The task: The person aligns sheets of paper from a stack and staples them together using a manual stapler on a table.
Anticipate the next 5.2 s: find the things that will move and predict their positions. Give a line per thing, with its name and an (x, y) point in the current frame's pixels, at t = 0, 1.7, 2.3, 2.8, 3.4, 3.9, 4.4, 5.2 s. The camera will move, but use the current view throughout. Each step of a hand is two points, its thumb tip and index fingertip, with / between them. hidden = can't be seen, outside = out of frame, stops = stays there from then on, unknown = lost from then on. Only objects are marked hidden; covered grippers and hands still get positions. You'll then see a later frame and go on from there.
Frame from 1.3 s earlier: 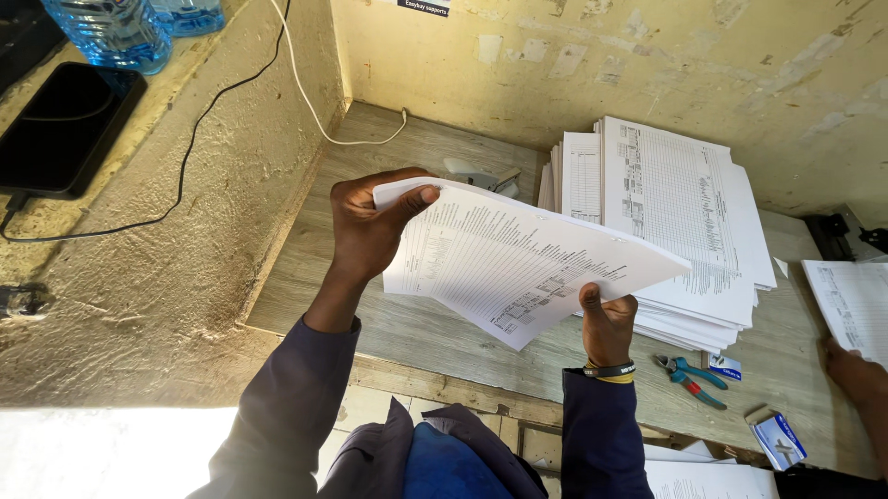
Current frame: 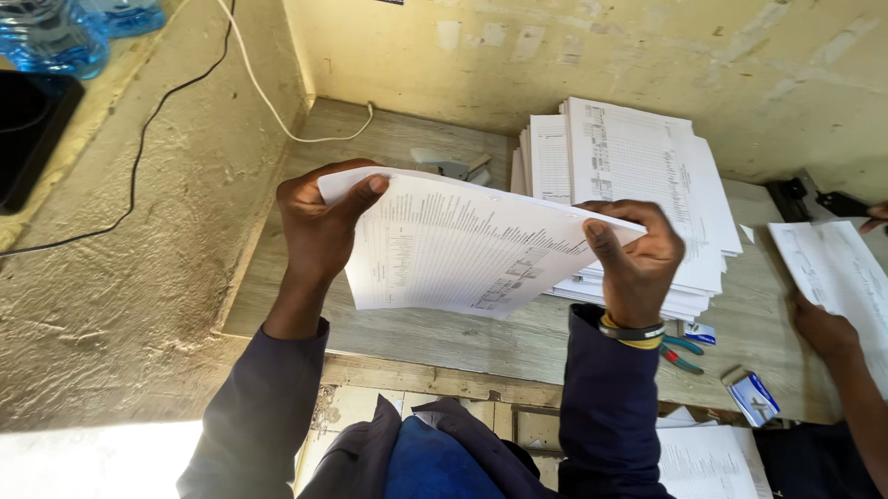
stapled set of printed forms: (469, 247) (702, 270) outside outside (726, 497) (718, 464) stops
white heavy-duty stapler: (458, 171) (458, 171) (458, 171) (458, 171) (458, 171) (466, 184) (444, 161) (430, 170)
left hand: (388, 185)/(380, 178) outside (549, 398)/(559, 379) (457, 345)/(461, 350) (429, 251)/(404, 216) (443, 230)/(410, 207) (449, 203)/(408, 189) (438, 230)/(409, 201)
right hand: (591, 230)/(608, 221) (594, 345)/(568, 319) outside outside (717, 240)/(703, 241) (791, 194)/(763, 212) (579, 247)/(579, 220) (587, 237)/(576, 211)

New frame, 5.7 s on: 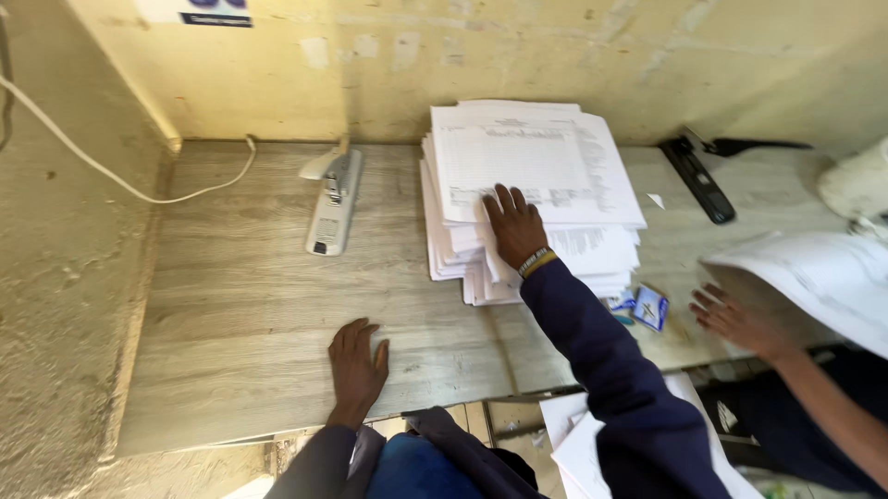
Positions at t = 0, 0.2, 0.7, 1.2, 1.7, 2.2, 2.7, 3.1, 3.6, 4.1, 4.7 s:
set of printed form sheets: (531, 165) (531, 165) (531, 165) (501, 175) (357, 345) (321, 374) (318, 407) (314, 282) (339, 336) (333, 350) (333, 307)
left hand: (388, 346)/(379, 332) (384, 356)/(378, 342) (434, 431)/(435, 455) (422, 439)/(432, 439) (265, 370)/(281, 374) (228, 395)/(237, 376) (219, 363)/(227, 355) (153, 337)/(130, 375) (214, 356)/(207, 361) (200, 373)/(188, 355) (199, 339)/(190, 330)
right hand: (498, 230)/(487, 204) (469, 237)/(484, 207) (483, 226)/(478, 202) (497, 223)/(508, 235) (301, 438)/(287, 415) (446, 409)/(446, 409) (442, 364)/(433, 367) (484, 343)/(489, 345) (478, 345)/(479, 337) (469, 346)/(472, 349) (471, 336)/(480, 316)

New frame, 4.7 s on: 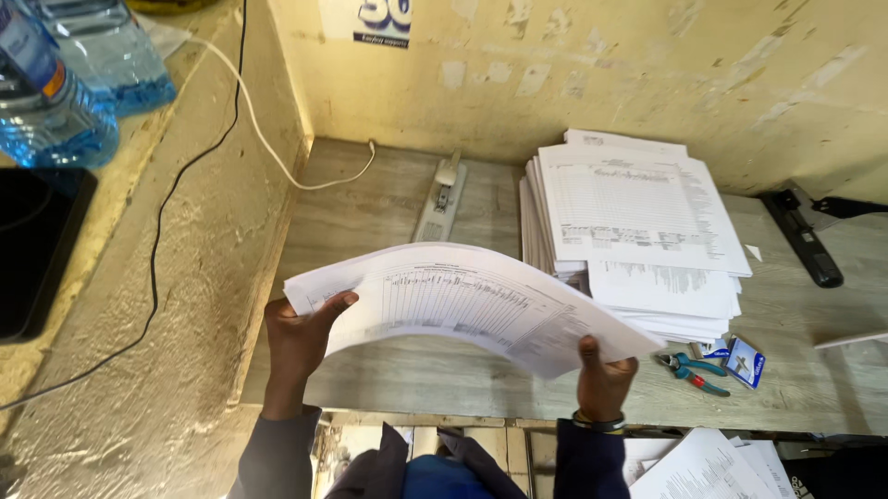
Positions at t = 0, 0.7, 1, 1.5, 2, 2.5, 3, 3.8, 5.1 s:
set of printed form sheets: (461, 297) (462, 316) (420, 300) (497, 284) (494, 274) (490, 260) (469, 280) (478, 288) (485, 300)
left hand: (359, 302)/(349, 294) (344, 312)/(341, 302) (478, 305)/(486, 308) (473, 256)/(470, 260) (408, 278)/(401, 283) (406, 276)/(400, 293) (398, 304)/(392, 302) (393, 290)/(387, 298) (408, 330)/(404, 326)
right hand: (588, 346)/(591, 330) (556, 351)/(561, 338) (546, 345)/(549, 332) (601, 325)/(595, 316) (568, 299)/(564, 306) (561, 303)/(550, 315) (542, 327)/(556, 358) (556, 319)/(555, 346) (542, 342)/(538, 347)

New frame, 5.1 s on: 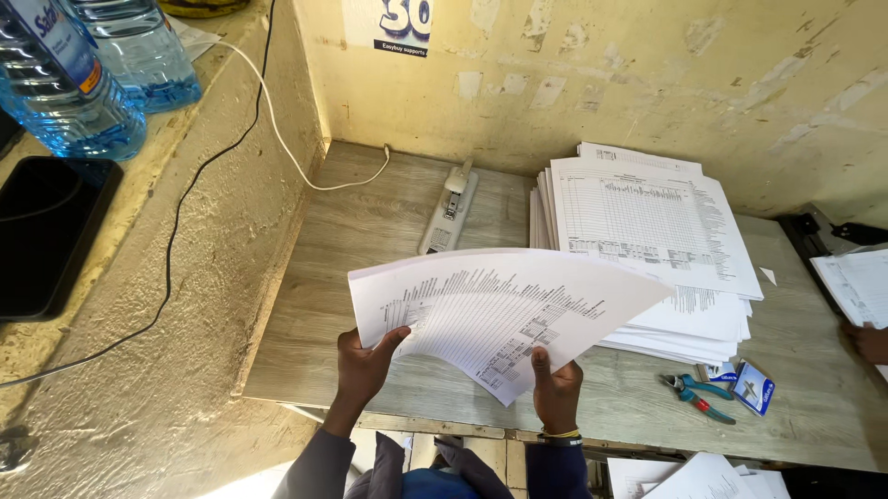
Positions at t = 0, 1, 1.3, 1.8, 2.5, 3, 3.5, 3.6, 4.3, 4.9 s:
set of printed form sheets: (486, 312) (490, 271) (474, 329) (457, 330) (464, 325) (473, 336) (496, 320) (523, 296) (490, 295) (501, 297)
left hand: (408, 338)/(405, 334) (356, 325)/(341, 298) (370, 316)/(376, 311) (356, 320)/(347, 321) (369, 328)/(356, 318) (402, 318)/(393, 307) (494, 315)/(491, 311) (475, 293)/(470, 278) (410, 320)/(406, 315) (423, 315)/(418, 310)
right hand: (541, 358)/(537, 363) (640, 255)/(648, 274) (604, 345)/(604, 358) (605, 359)/(602, 352) (584, 356)/(586, 344) (569, 369)/(571, 356) (610, 374)/(609, 362) (612, 353)/(603, 333) (537, 347)/(536, 365) (553, 348)/(546, 349)

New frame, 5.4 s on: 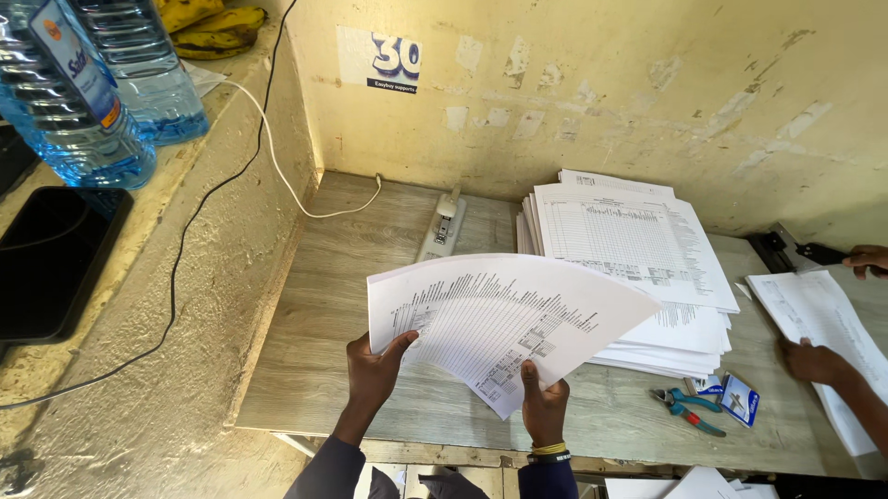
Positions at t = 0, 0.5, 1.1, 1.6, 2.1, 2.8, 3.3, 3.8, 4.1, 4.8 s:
set of printed form sheets: (493, 319) (499, 299) (492, 321) (493, 312) (480, 344) (470, 342) (470, 347) (463, 349) (471, 326) (466, 343)
left hand: (415, 344)/(411, 338) (412, 329)/(410, 327) (415, 338)/(411, 340) (369, 338)/(308, 320) (368, 321)/(371, 321) (377, 337)/(372, 334) (381, 346)/(372, 342) (373, 340)/(364, 331) (378, 312)/(372, 310) (381, 337)/(367, 323)
right hand: (527, 375)/(520, 375) (536, 364)/(530, 362) (581, 297)/(589, 294) (542, 270)/(536, 265) (610, 361)/(616, 385) (589, 385)/(588, 373) (581, 382)/(583, 365) (588, 382)/(585, 368) (586, 358)/(585, 353) (567, 374)/(574, 357)

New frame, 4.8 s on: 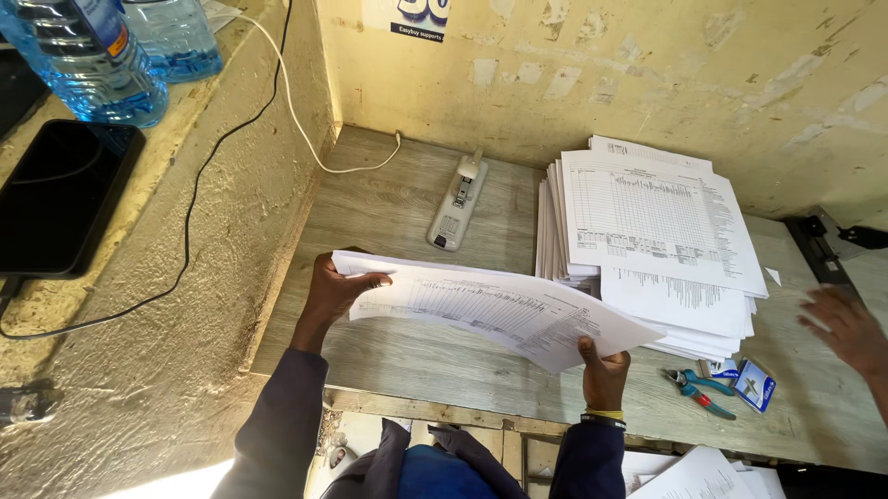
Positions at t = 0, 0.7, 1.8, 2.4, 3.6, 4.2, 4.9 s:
set of printed form sheets: (483, 305) (489, 282) (488, 296) (509, 278) (516, 238) (513, 250) (511, 256)
left hand: (397, 293)/(384, 278) (405, 261)/(377, 275) (397, 267)/(403, 261) (502, 256)/(506, 263) (435, 262)/(426, 269) (437, 273)/(428, 284) (432, 269)/(424, 271)
right hand: (583, 343)/(591, 327) (583, 332)/(584, 332) (562, 344)/(567, 328) (590, 343)/(590, 344) (557, 306)/(558, 297) (540, 307)/(539, 306) (524, 325)/(522, 324)

